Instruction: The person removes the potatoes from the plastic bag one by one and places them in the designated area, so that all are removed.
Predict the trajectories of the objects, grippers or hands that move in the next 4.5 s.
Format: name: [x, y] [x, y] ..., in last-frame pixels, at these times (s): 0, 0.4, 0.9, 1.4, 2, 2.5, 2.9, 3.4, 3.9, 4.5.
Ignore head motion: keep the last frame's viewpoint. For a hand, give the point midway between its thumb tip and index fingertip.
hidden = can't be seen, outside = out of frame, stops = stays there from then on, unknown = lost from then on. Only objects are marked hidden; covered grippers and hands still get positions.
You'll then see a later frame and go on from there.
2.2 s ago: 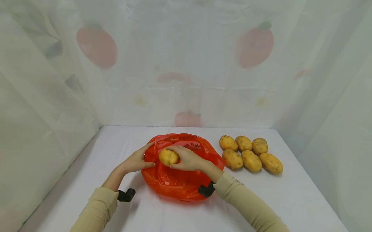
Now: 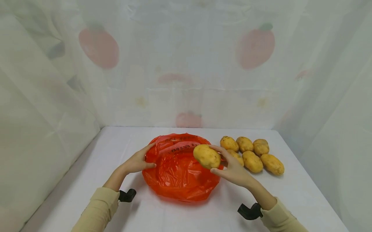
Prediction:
large yellow potato: [207, 157] [218, 156] [231, 161] [240, 165] [244, 172] [241, 177] [239, 181] stops
right hand: [206, 159] [217, 159] [230, 163] [240, 168] [243, 174] [240, 179] [238, 182] [237, 181] [237, 180] [239, 178]

